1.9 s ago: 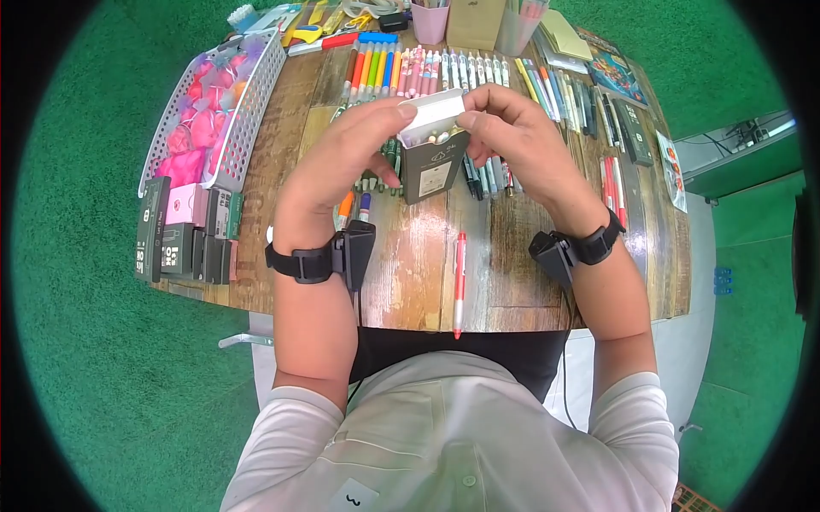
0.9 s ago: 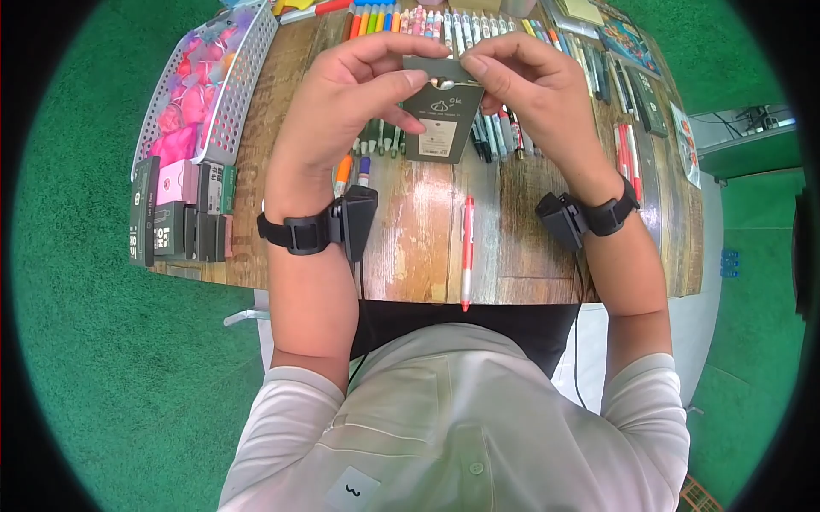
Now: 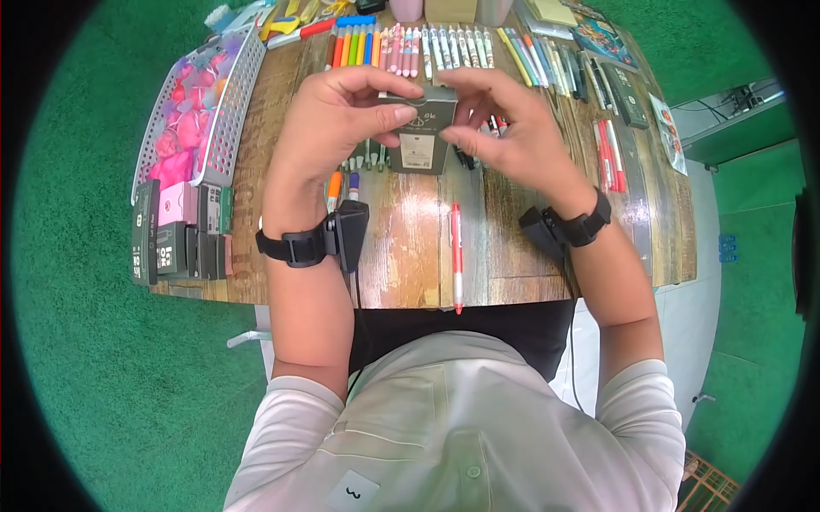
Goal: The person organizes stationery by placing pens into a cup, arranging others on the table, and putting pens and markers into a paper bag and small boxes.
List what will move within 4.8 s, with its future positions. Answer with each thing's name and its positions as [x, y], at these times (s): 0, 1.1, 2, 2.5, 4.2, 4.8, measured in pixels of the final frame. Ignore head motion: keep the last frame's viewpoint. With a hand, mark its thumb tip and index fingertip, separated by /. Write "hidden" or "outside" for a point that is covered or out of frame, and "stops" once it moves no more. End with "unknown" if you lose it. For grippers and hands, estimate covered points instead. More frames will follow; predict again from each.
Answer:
dark gray pen box: [423, 132] [429, 84] [449, 85] [484, 73] [641, 104] [640, 99]
left hand: [405, 115]/[412, 91] [378, 54]/[384, 31] [430, 70]/[429, 64] [447, 80]/[445, 68] unknown
right hand: [451, 146]/[443, 89] [497, 105]/[469, 72] [472, 141]/[494, 84] [515, 124]/[522, 73] [658, 110]/[660, 96] [645, 130]/[635, 98]

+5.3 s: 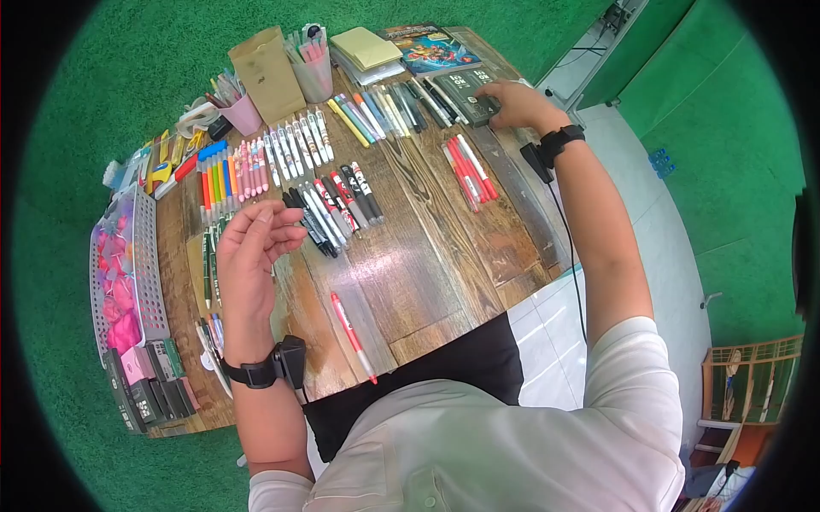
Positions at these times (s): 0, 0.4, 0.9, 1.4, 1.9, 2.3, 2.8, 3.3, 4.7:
red and white pen: [354, 337] [354, 337] [354, 337] [366, 308] [490, 170] [482, 164] stops
dark gray pen box: [122, 390] [122, 390] [122, 390] [122, 390] [122, 390] [122, 390] [122, 390] [125, 388] [245, 211]
left hand: [263, 211]/[278, 204] [263, 211]/[278, 204] [241, 212]/[258, 201] [259, 214]/[275, 210] [268, 216]/[284, 212] [287, 220]/[296, 217] [262, 217]/[268, 216] [96, 334]/[94, 337] [235, 268]/[145, 182]
right hand: [496, 123]/[478, 95] [497, 123]/[478, 95] [417, 166]/[413, 156] [361, 301]/[381, 291] [483, 156]/[497, 161] [429, 132]/[442, 137] [326, 198]/[338, 202] [334, 202]/[347, 200] [251, 241]/[241, 194]

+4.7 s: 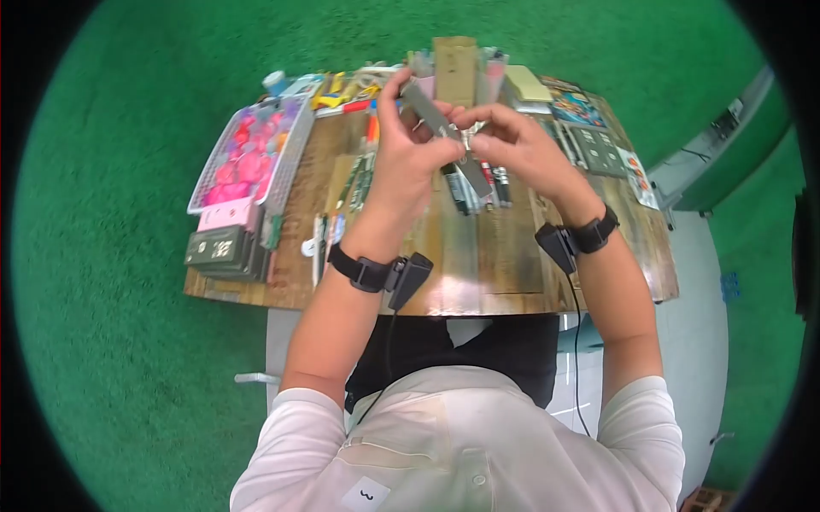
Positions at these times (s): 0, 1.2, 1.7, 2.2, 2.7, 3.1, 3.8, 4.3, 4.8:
dark gray pen box: [446, 137] [511, 193] [529, 187] [500, 216] [488, 220] [473, 221] [477, 236] [486, 208] [510, 205]
left hand: [459, 147]/[409, 75] [484, 161]/[484, 149] [492, 169]/[493, 148] [503, 173]/[494, 154] [505, 182]/[512, 179] [483, 162]/[482, 152] [521, 203]/[505, 182] [519, 207]/[510, 183] [522, 204]/[521, 176]
right hand: [470, 142]/[461, 121] [539, 195]/[536, 184] [556, 167]/[548, 158] [512, 226]/[500, 202] [504, 227]/[493, 203] [505, 231]/[492, 206] [498, 228]/[491, 189] [502, 209]/[510, 166] [494, 230]/[488, 190]

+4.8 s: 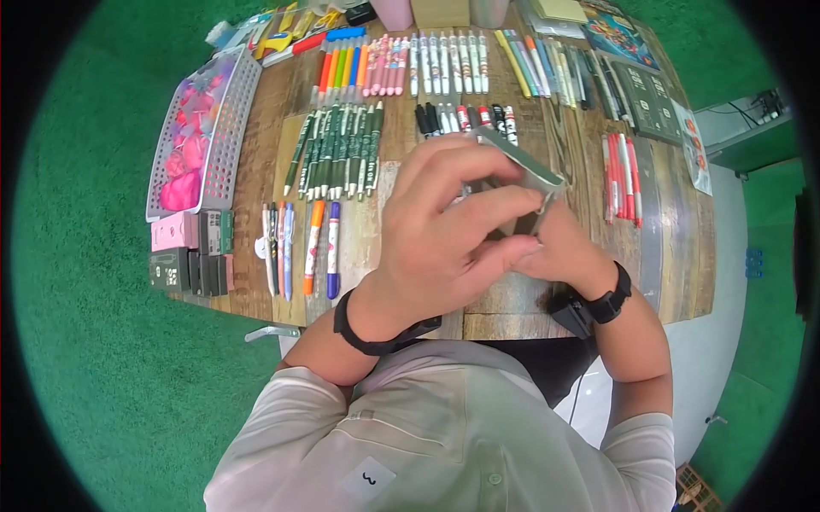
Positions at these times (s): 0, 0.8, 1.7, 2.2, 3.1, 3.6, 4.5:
dark gray pen box: [519, 186] [497, 195] [547, 199] [537, 205] [533, 172] [535, 161] [543, 122]
left hand: [527, 240]/[529, 200] [464, 163]/[503, 145] [577, 231]/[593, 120] [536, 180]/[574, 130] [516, 133]/[513, 123] [478, 118]/[497, 109] [565, 180]/[561, 134]
right hand: [483, 252]/[477, 184] [488, 234]/[486, 200] [562, 182]/[531, 156] [561, 190]/[527, 175] [529, 175]/[520, 156] [531, 161]/[527, 148] [532, 160]/[537, 159]

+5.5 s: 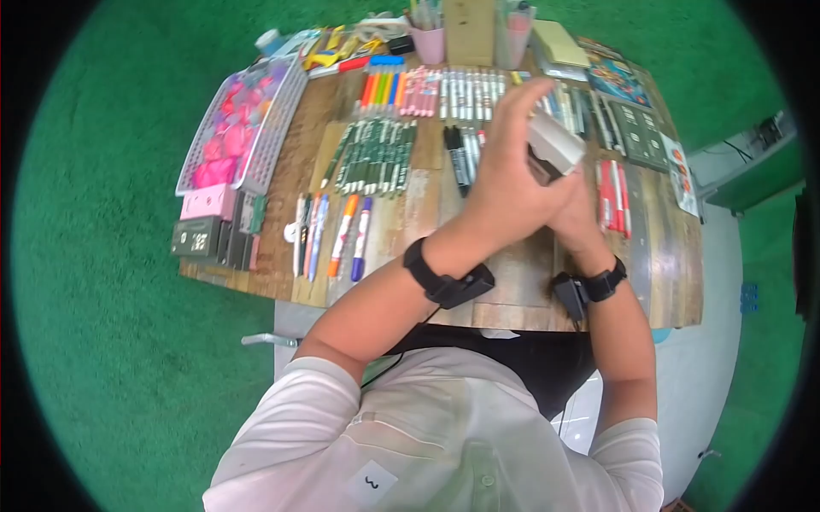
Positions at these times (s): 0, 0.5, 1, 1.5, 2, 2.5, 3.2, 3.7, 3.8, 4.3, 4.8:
dark gray pen box: [553, 151] [548, 163] [563, 173] [586, 161] [593, 147] [582, 150] [584, 156] [587, 148] [588, 148] [588, 150] [601, 169]
dark green pen: [337, 155] [337, 155] [337, 155] [337, 155] [337, 155] [323, 120] [595, 113] hidden hidden hidden hidden
dark green pen: [347, 159] [347, 159] [347, 159] [347, 159] [347, 159] [347, 159] [347, 159] [347, 159] [347, 159] [343, 146] [478, 45]
left hand: [569, 176]/[547, 87] [563, 189]/[557, 83] [580, 201]/[584, 107] [577, 189]/[583, 107] [335, 114]/[328, 117] [330, 121]/[315, 128] [595, 128]/[596, 74] [455, 79]/[458, 71] [392, 79]/[388, 78] [354, 137]/[341, 144] [453, 19]/outside
right hand: [520, 196]/[544, 125] [548, 197]/[559, 146] [531, 203]/[572, 156] [557, 173]/[598, 145] [569, 160]/[603, 137] [559, 168]/[595, 139] [557, 171]/[596, 142] [562, 166]/[597, 137] [565, 164]/[599, 135] [564, 165]/[599, 138] [562, 177]/[619, 157]

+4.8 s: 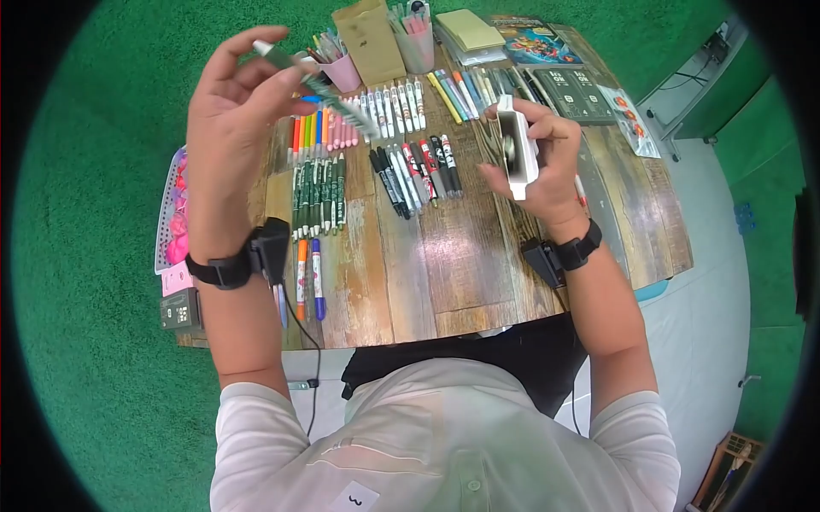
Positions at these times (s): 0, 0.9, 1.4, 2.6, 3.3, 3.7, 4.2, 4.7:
dark gray pen box: [514, 148] [511, 140] [505, 139] [492, 150] stops
dark green pen: [297, 201] [297, 201] [297, 201] [487, 164] hidden hidden hidden hidden
dark green pen: [305, 200] [305, 200] [305, 200] [305, 200] [305, 200] [295, 198] [290, 99] [455, 111]
left hand: [296, 68]/[287, 32] [440, 134]/[451, 99] [276, 138]/[275, 137] [441, 116]/[437, 109] [284, 151]/[279, 155] [292, 177]/[288, 162] [263, 88]/[266, 67] [456, 120]/[458, 95]
right hand: [476, 169]/[529, 129] [478, 164]/[525, 122] [473, 161]/[516, 120] [467, 172]/[505, 129] stops

